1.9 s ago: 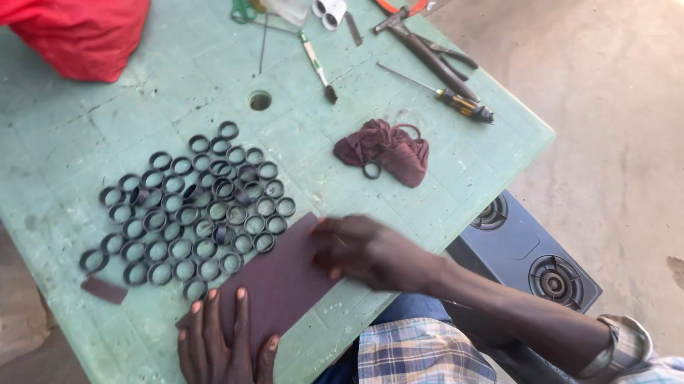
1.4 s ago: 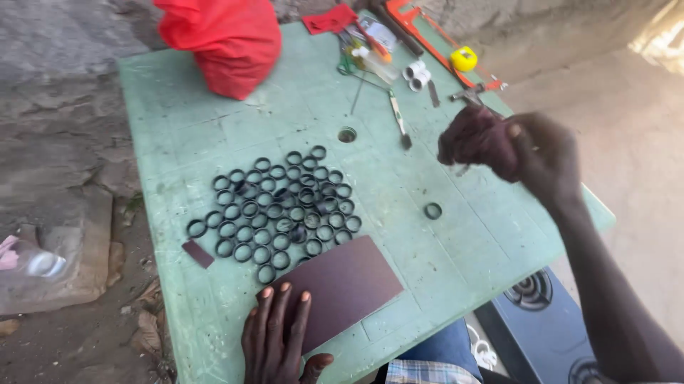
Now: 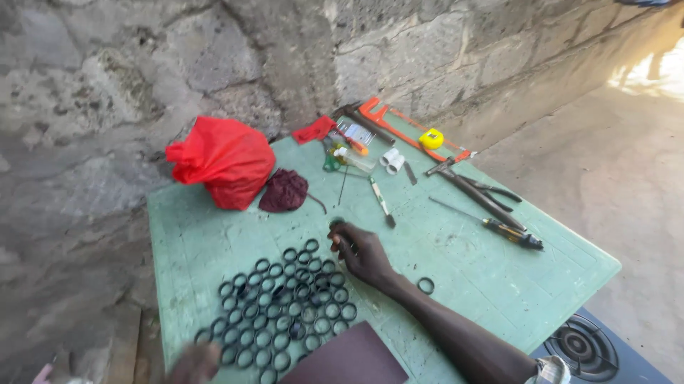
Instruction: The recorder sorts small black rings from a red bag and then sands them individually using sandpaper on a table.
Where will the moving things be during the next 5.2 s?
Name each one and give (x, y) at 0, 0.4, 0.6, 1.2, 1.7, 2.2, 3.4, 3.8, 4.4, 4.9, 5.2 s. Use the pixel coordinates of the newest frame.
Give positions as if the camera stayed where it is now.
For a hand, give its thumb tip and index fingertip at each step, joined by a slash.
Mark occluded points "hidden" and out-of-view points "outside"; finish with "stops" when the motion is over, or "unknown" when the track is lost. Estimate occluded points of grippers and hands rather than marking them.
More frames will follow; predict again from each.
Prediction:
large maroon sandpaper sheet: (347, 363) (347, 363) (347, 363) (347, 363) (347, 363) (347, 363) (347, 363) outside outside outside outside
small black ring: (425, 286) (425, 286) (425, 286) (425, 286) (425, 286) (425, 286) (425, 286) (438, 310) (427, 324) (422, 336) (419, 344)
pile of small black rings: (280, 307) (280, 307) (280, 307) (280, 307) (269, 309) (267, 302) (241, 324) stops
small black ring: hidden hidden hidden (282, 371) (282, 371) (282, 371) (282, 371) (282, 371) (282, 371) (312, 356) (336, 365)
small black ring: hidden hidden hidden hidden hidden hidden hidden hidden (350, 350) (336, 337) (326, 329)
left hand: (178, 357)/(170, 335) (190, 300)/(193, 282) (212, 297)/(216, 280) (218, 293)/(224, 280) (260, 301)/(246, 274) (297, 315)/(279, 273) (216, 383)/(207, 381) outside/(343, 380) outside/(376, 377) outside outside/(379, 383)
right hand: (335, 236)/(332, 233) (338, 233)/(335, 233) (338, 236)/(335, 236) (338, 244)/(337, 244) (326, 262)/(325, 253) (326, 291)/(314, 273) (388, 267)/(392, 259) (433, 323)/(426, 302) (430, 326)/(422, 316) (338, 355)/(316, 356) (333, 328)/(316, 316)

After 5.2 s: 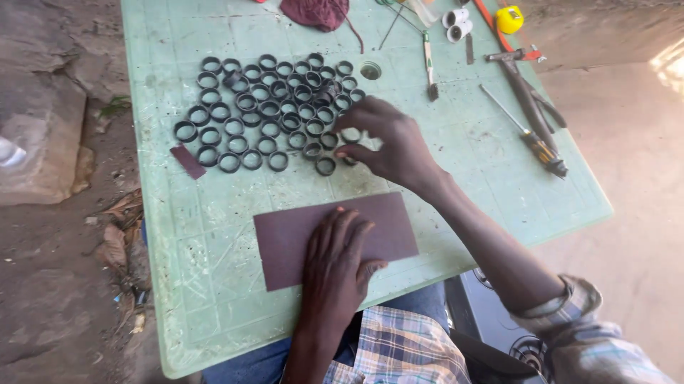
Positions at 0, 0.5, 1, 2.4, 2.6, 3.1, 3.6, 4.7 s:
large maroon sandpaper sheet: (336, 239) (336, 240) (335, 250) (343, 269) (341, 277) (343, 269) (343, 273) (336, 258)
small black ring: (415, 203) (405, 212) (401, 229) (406, 243) (401, 235) (405, 227) (402, 233) (398, 222)
small black ring: (348, 156) (357, 184) stops
left hand: (387, 266)/(371, 224) (395, 241)/(371, 205) (390, 237)/(369, 196) (392, 248)/(370, 211) (393, 250)/(371, 213) (393, 251)/(368, 215) (394, 247)/(367, 210) (392, 244)/(368, 207)
right hand: (342, 160)/(329, 140) (408, 226)/(403, 202) (404, 230)/(397, 215) (403, 231)/(396, 215) (404, 242)/(396, 222) (404, 238)/(400, 216) (401, 232)/(395, 216) (408, 232)/(409, 220)

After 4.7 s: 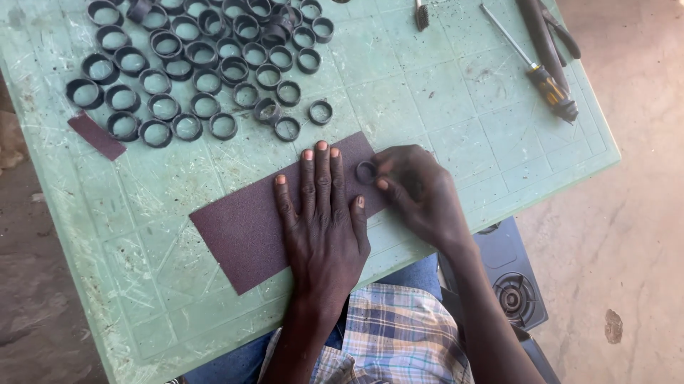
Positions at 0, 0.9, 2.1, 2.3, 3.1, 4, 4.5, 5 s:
large maroon sandpaper sheet: (291, 211) (286, 219) (290, 227) (296, 221) (281, 227) (287, 226) (284, 229) (281, 191)
small black ring: (367, 172) (368, 194) (353, 159) (366, 187) (336, 146) (353, 160) (352, 155) (355, 163)
right hand: (379, 186)/(380, 171) (359, 176)/(352, 152) (370, 188)/(359, 164) (371, 190)/(359, 168) (354, 172)/(336, 152) (357, 170)/(343, 154) (363, 167)/(350, 145) (360, 178)/(352, 155)

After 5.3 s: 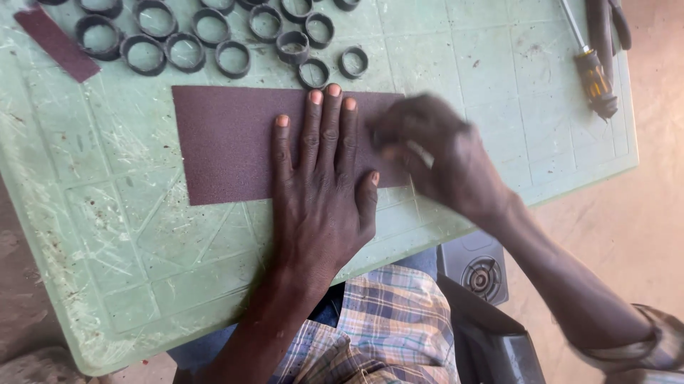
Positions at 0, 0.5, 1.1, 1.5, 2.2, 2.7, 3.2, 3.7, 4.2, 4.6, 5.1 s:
large maroon sandpaper sheet: (293, 143) (280, 153) (280, 134) (277, 126) (276, 135) (295, 145) (295, 136) (296, 133) (283, 108) (287, 112) (291, 143)
small black ring: (381, 137) (370, 163) (393, 96) (395, 84) (372, 122) (472, 83) (414, 122) (391, 137) (398, 83) (406, 72) (371, 159)
left hand: (376, 171)/(341, 102) (368, 168)/(342, 101) (368, 159)/(344, 93) (366, 158)/(340, 92) (362, 154)/(335, 81) (358, 159)/(337, 85) (361, 161)/(341, 85) (369, 156)/(347, 78) (366, 153)/(349, 76) stops
right hand: (386, 155)/(378, 136) (418, 147)/(391, 133) (405, 142)/(391, 135) (399, 134)/(384, 121) (415, 130)/(396, 111) (457, 101)/(449, 65) (421, 153)/(429, 106) (397, 152)/(395, 140) (413, 130)/(398, 125) (398, 135)/(388, 118) (403, 131)/(393, 121)

